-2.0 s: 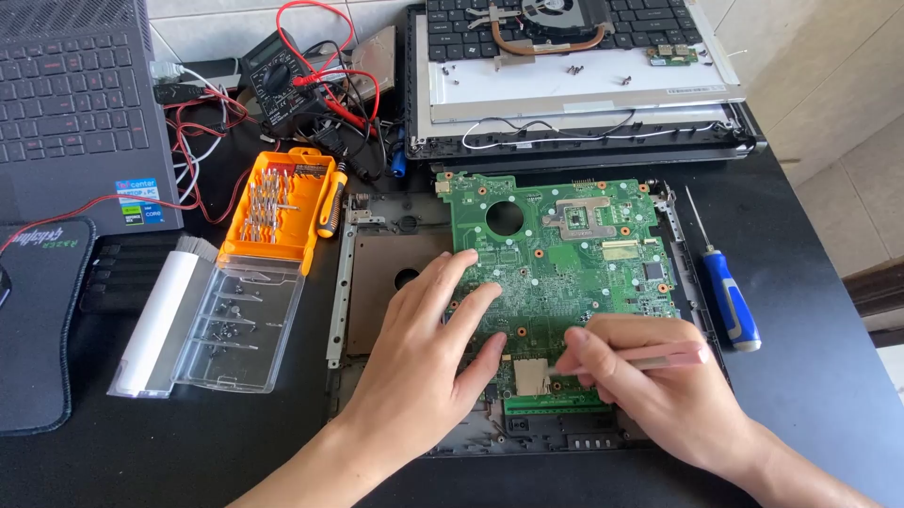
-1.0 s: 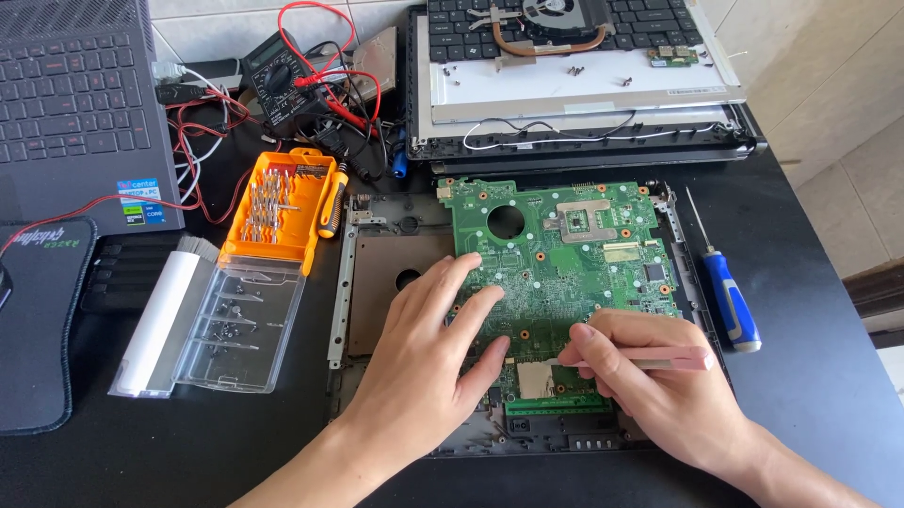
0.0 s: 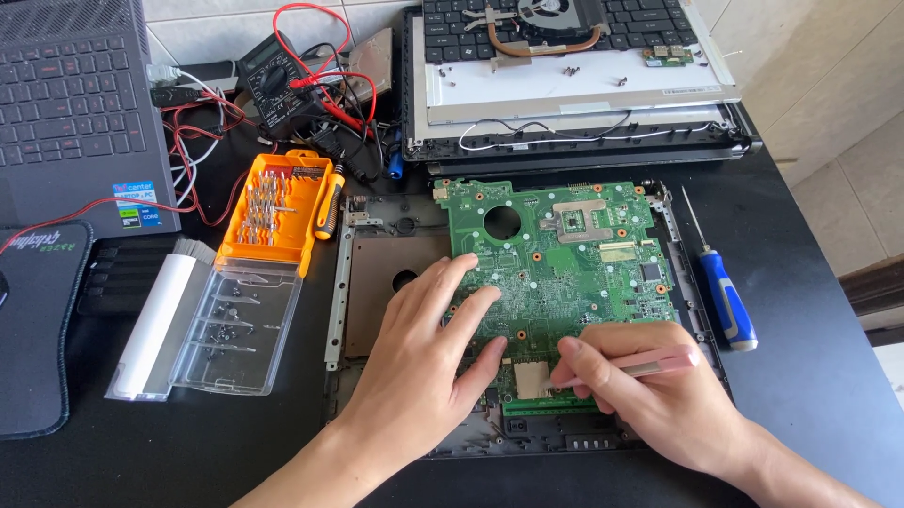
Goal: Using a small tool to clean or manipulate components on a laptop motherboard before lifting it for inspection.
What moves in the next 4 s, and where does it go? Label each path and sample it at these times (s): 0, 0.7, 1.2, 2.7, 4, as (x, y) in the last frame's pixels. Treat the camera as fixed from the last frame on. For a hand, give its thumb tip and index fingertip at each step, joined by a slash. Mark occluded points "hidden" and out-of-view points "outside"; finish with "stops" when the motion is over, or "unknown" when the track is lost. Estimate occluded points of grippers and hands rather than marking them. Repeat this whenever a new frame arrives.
pink tweezers: (629, 370) (624, 374) (626, 371) (625, 378) (617, 385)
right hand: (568, 343)/(556, 391) (562, 352)/(554, 401) (559, 356)/(550, 388) (563, 360)/(542, 388) (553, 374)/(550, 405)

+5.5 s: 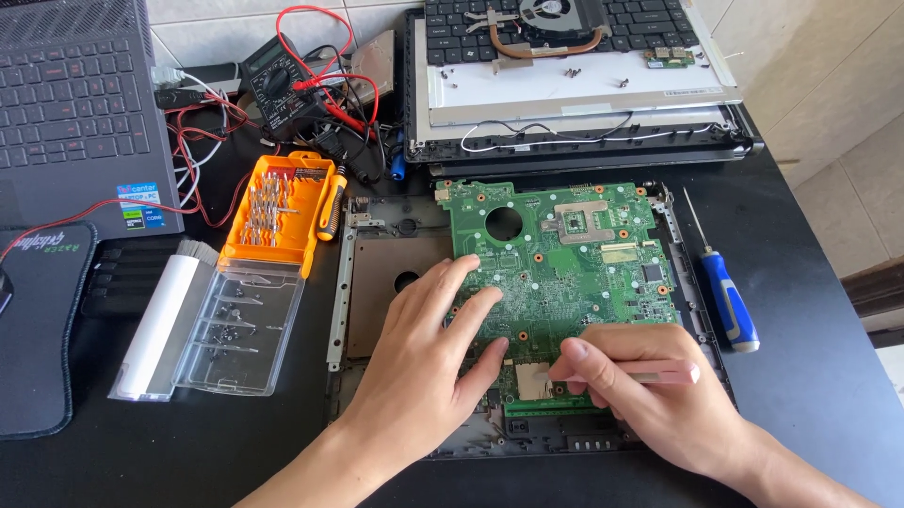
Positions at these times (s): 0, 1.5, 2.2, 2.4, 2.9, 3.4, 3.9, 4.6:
right hand: (569, 346)/(554, 388) (582, 335)/(560, 381) (580, 339)/(566, 393) (586, 332)/(562, 381) (580, 338)/(571, 398) (582, 335)/(565, 390) (587, 323)/(565, 374) (579, 339)/(566, 392)

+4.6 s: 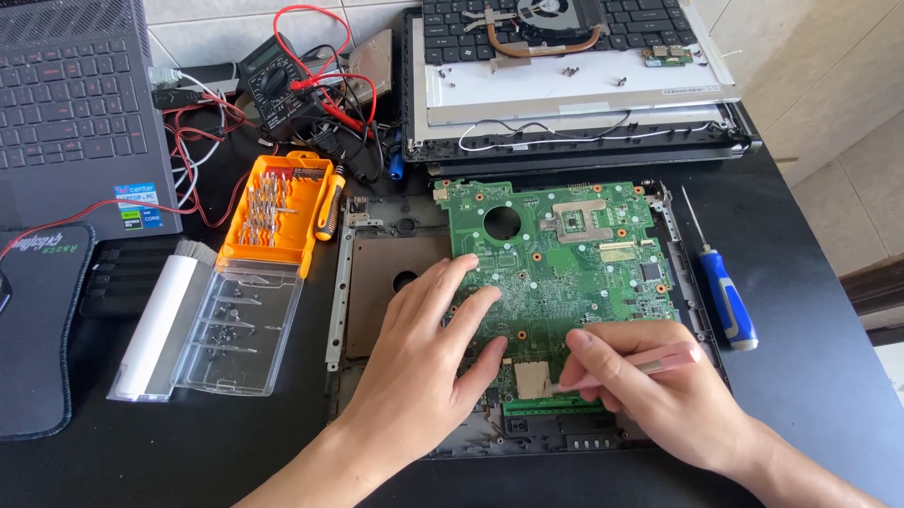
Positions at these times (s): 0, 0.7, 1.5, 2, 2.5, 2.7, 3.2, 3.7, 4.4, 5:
pink tweezers: (629, 370) (620, 377) (648, 314) (640, 312) (645, 306) (652, 296) (635, 311) (634, 325) (622, 375) (619, 381)
right hand: (577, 338)/(564, 391) (558, 364)/(558, 405) (623, 282)/(602, 304) (614, 289)/(600, 297) (622, 283)/(606, 289) (630, 272)/(613, 283) (612, 294)/(593, 289) (601, 305)/(582, 296) (566, 352)/(555, 371) (561, 357)/(553, 395)

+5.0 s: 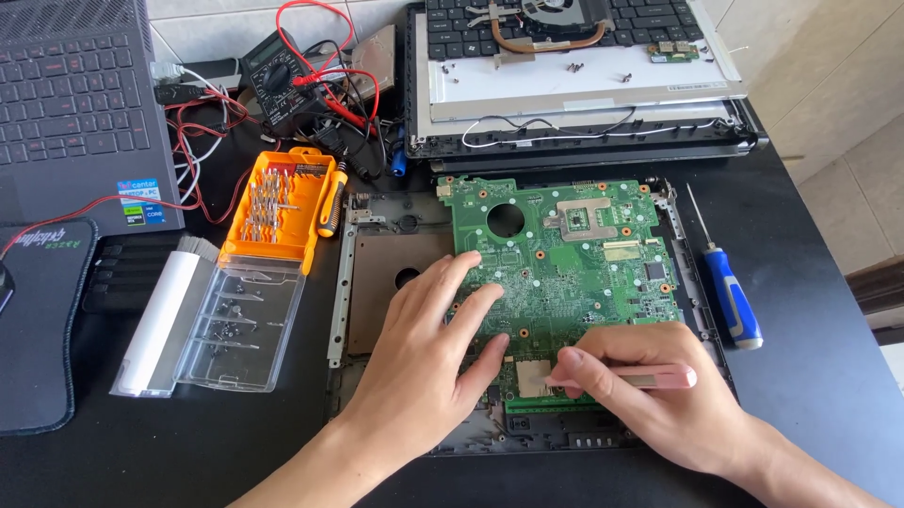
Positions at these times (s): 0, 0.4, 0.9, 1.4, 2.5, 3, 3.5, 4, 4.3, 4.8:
pink tweezers: (623, 378) (620, 381) (622, 380) (624, 370) (633, 364) (633, 369) (633, 365) stops
right hand: (564, 354)/(556, 392) (560, 362)/(557, 396) (562, 365)/(557, 398) (568, 352)/(551, 379) (579, 337)/(557, 373) (574, 340)/(567, 394) (582, 334)/(567, 381) (588, 324)/(569, 372) stops

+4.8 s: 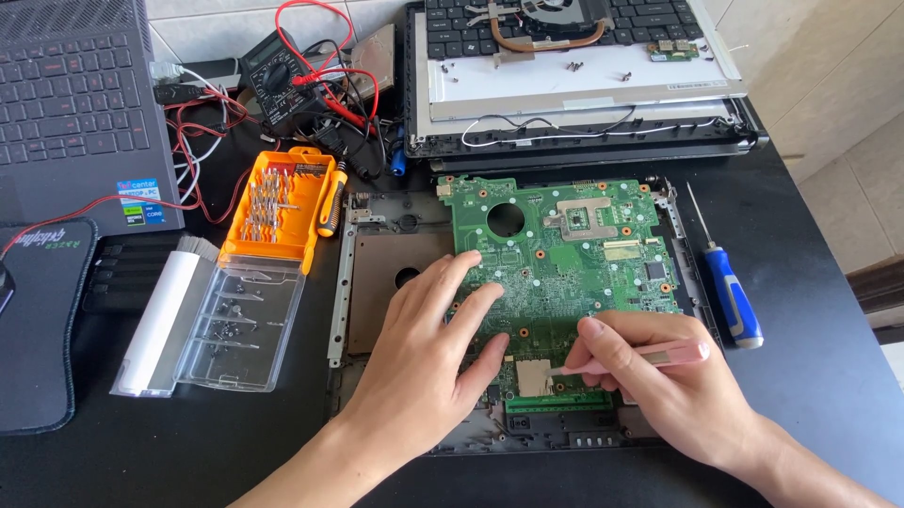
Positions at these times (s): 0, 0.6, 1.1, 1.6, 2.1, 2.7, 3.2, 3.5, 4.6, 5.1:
pink tweezers: (634, 360) (634, 365) (637, 355) (636, 360) (633, 364) (632, 361) (630, 365) (628, 368) (627, 377) (624, 375)
right hand: (588, 326)/(571, 376) (586, 328)/(578, 390) (592, 317)/(577, 376) (592, 324)/(576, 376) (587, 326)/(581, 386) (586, 324)/(575, 380) (586, 330)/(575, 384) (582, 336)/(577, 389) (573, 349)/(572, 401) (569, 356)/(558, 391)

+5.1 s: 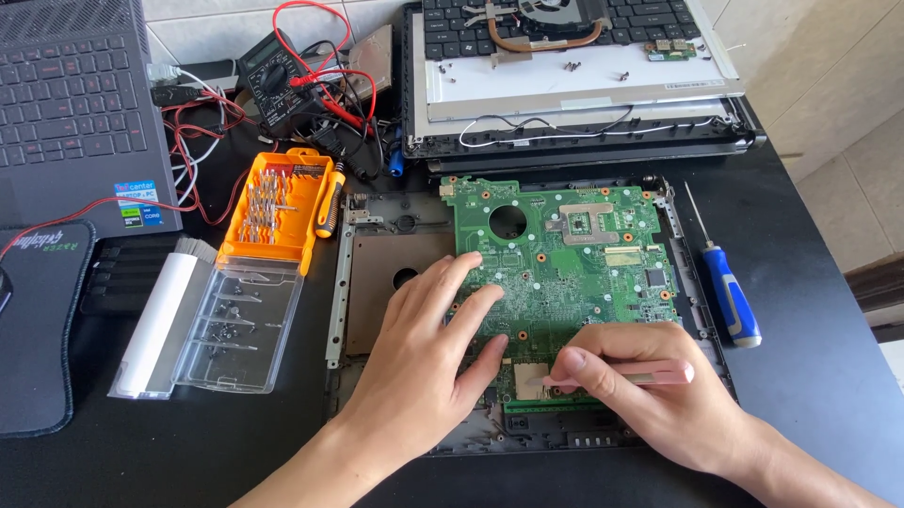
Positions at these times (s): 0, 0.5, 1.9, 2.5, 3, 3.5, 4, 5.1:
right hand: (566, 356)/(556, 392) (560, 370)/(550, 398) (556, 373)/(543, 386) (559, 375)/(542, 382) (560, 370)/(540, 380) (559, 373)/(548, 391) (562, 367)/(553, 396) (563, 353)/(544, 380)

